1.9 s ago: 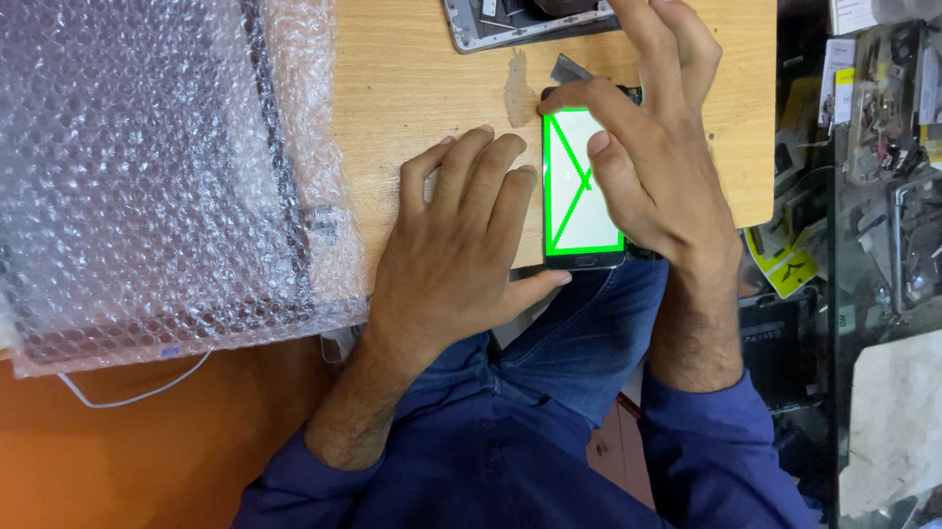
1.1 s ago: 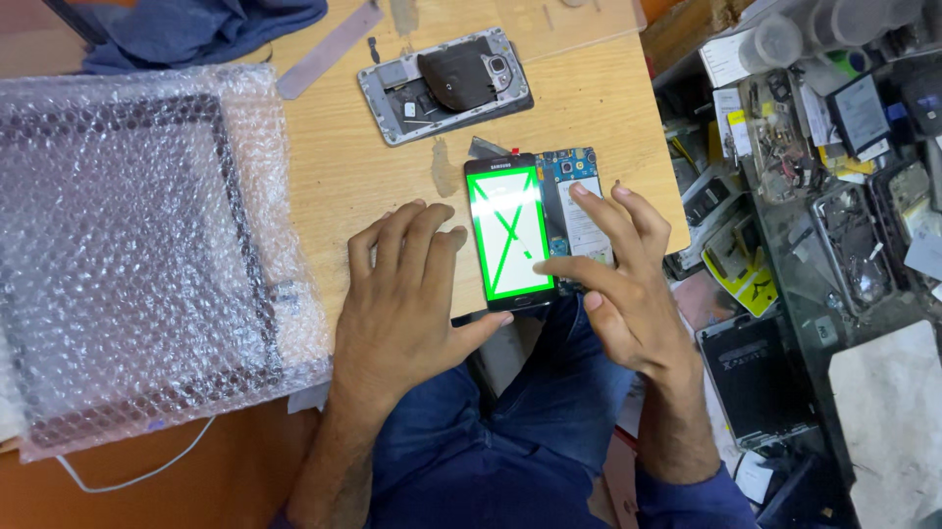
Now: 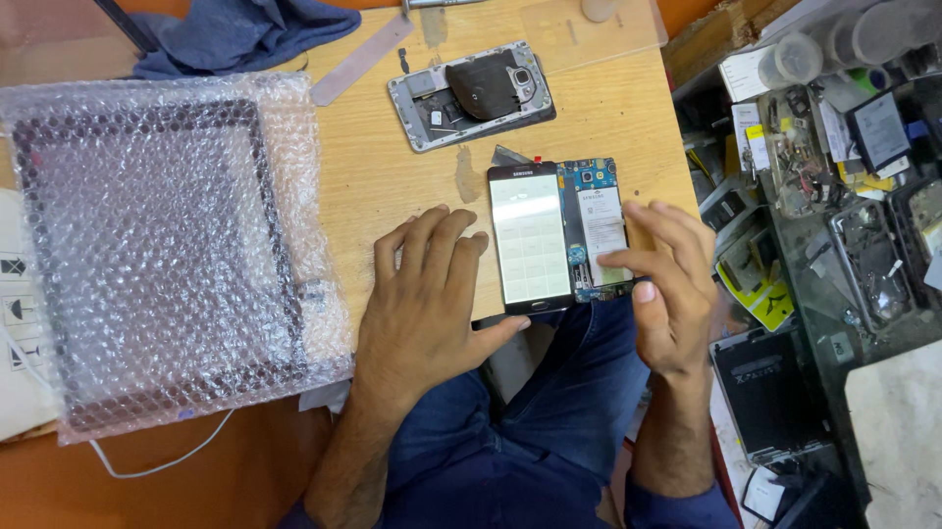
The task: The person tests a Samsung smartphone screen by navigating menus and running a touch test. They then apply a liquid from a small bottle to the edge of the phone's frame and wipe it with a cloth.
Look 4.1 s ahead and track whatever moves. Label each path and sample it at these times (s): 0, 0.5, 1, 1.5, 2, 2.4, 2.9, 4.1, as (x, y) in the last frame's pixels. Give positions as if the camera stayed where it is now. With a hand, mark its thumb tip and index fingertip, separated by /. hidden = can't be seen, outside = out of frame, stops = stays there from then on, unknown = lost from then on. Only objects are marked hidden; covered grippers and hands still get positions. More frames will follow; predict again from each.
right hand: (638, 281)/(609, 254) (583, 289)/(581, 238) (575, 279)/(543, 219) (572, 296)/(541, 247) (598, 270)/(556, 215) (598, 327)/(561, 277) (582, 240)/(555, 189) (543, 264)/(519, 209)

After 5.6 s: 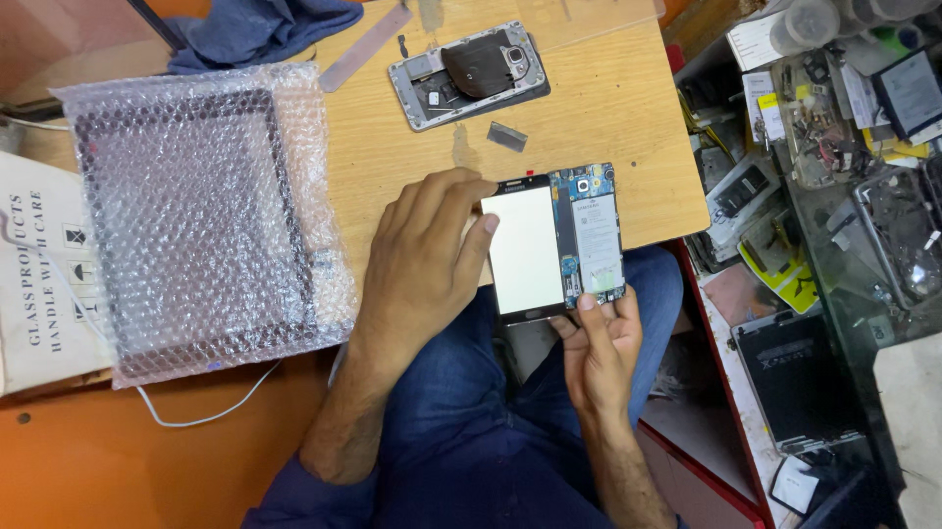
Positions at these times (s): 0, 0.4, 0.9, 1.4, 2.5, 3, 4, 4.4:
clear protective film with red tab: (524, 248) (525, 252) (529, 261) (535, 261) (523, 278) (526, 285) (519, 299) (516, 305)
left hand: (492, 224)/(485, 191) (538, 184)/(534, 164) (548, 185)/(542, 181) (545, 201)/(543, 196) (516, 315)/(526, 287) (523, 306)/(515, 297) (526, 341)/(521, 326) (522, 348)/(518, 330)
right hand: (586, 285)/(594, 261) (570, 298)/(582, 266) (549, 304)/(566, 266) (550, 303)/(565, 267) (553, 310)/(567, 277) (550, 312)/(567, 277) (546, 304)/(568, 272) (547, 301)/(570, 269)

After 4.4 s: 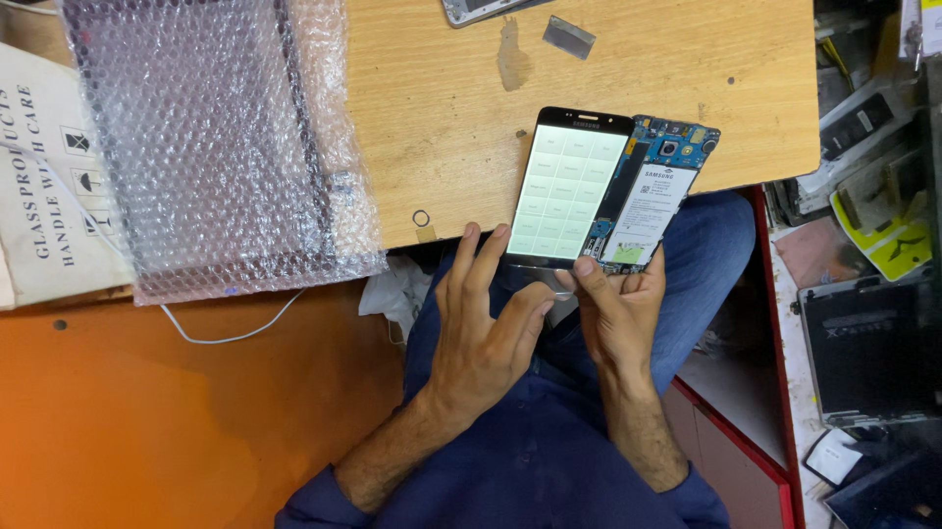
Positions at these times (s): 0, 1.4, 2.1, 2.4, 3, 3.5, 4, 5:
clear protective film with red tab: (545, 259) (558, 251) (549, 262) (543, 264) (548, 271) (540, 273) (541, 276) (549, 285)
left hand: (548, 307)/(545, 287) (561, 285)/(550, 273) (544, 311)/(542, 292) (533, 306)/(530, 292) (550, 313)/(546, 303) (553, 320)/(550, 310) (550, 323)/(548, 314) (553, 340)/(554, 329)

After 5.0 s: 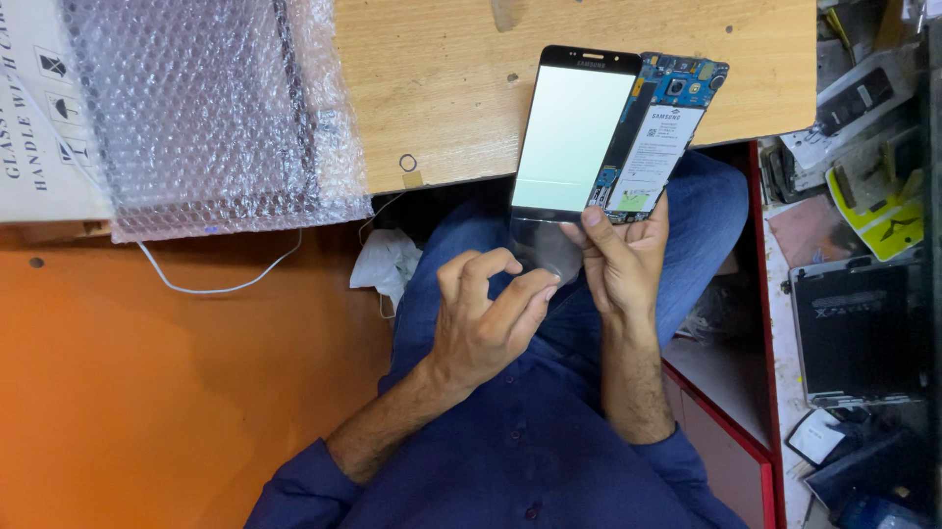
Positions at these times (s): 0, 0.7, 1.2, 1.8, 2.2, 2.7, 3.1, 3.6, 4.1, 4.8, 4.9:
opened Samsung phone with connected screen: (614, 137) (616, 139) (617, 141) (773, 80) (802, 80) (718, 120) (676, 162) (687, 207) (691, 217) stops
clear protective film with red tab: (546, 237) (547, 238) (560, 241) (706, 245) (754, 276) (740, 289) (751, 326) (765, 345) stops
left hand: (548, 293)/(550, 280) (547, 293)/(549, 279) (567, 297)/(566, 284) (703, 308)/(722, 287) (765, 329)/(788, 317) (772, 346)/(782, 330) (783, 374)/(794, 360) (780, 405)/(814, 385) (783, 395)/(812, 379) stops
right hand: (591, 201)/(624, 163) (594, 206)/(626, 166) (605, 209)/(637, 165) (721, 184)/(776, 113) (774, 190)/(831, 98) (745, 214)/(768, 109) (722, 239)/(714, 137) (720, 262)/(689, 159) (723, 267)/(687, 174) (725, 266)/(684, 175) (730, 270)/(686, 185)

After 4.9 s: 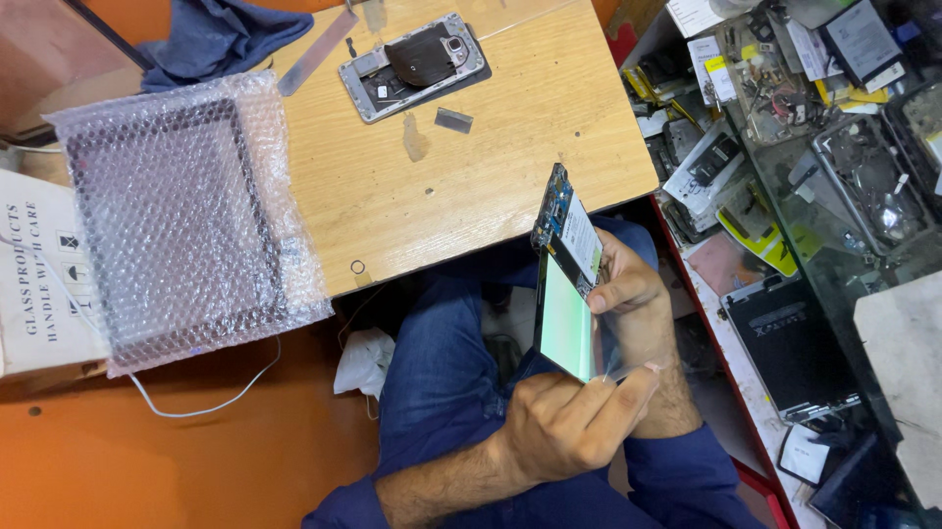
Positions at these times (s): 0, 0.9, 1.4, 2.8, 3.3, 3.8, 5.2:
opened Samsung phone with connected screen: (567, 272) (554, 276) (556, 275) (539, 251) (541, 248) (541, 249) (516, 269)
clear protective film with red tab: (615, 347) (601, 350) (605, 345) (579, 337) (577, 317) (585, 316) hidden
left hand: (636, 385)/(648, 365) (629, 392)/(635, 374) (639, 381)/(641, 366) (542, 338)/(512, 325) (544, 330)/(508, 321) (540, 327)/(502, 319) unknown
right hand: (600, 304)/(554, 250) (724, 425)/(616, 372) (574, 294)/(540, 235) (583, 290)/(557, 219) (585, 292)/(563, 217) (587, 292)/(564, 220) (564, 315)/(542, 260)

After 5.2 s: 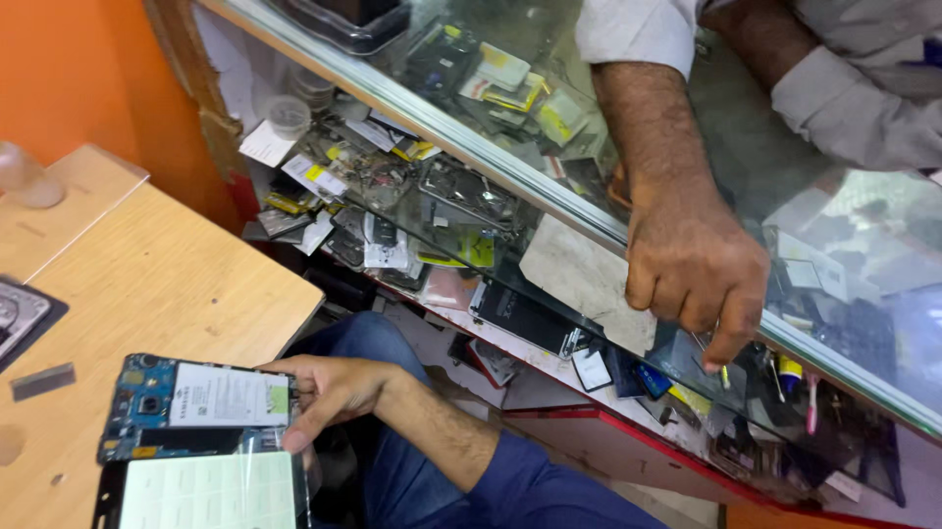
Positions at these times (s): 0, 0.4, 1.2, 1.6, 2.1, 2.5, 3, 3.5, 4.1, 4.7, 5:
opened Samsung phone with connected screen: (206, 445) (217, 452) (186, 405) (151, 427) (112, 434) (108, 427) (101, 428) (96, 435) (84, 447) (117, 425) (120, 422)
clear protective film with red tab: hidden hidden (160, 440) (121, 461) (78, 468) (73, 461) (66, 461) (61, 469) (49, 481) (84, 459) (88, 455)
right hand: (292, 445)/(235, 407) (297, 443)/(235, 402) (239, 438)/(224, 382) (209, 455)/(198, 402) (209, 438)/(196, 419) (217, 417)/(202, 425) (213, 427)/(205, 423) (200, 431)/(187, 430) (187, 438)/(175, 445) (182, 433)/(165, 431) (199, 425)/(182, 416)

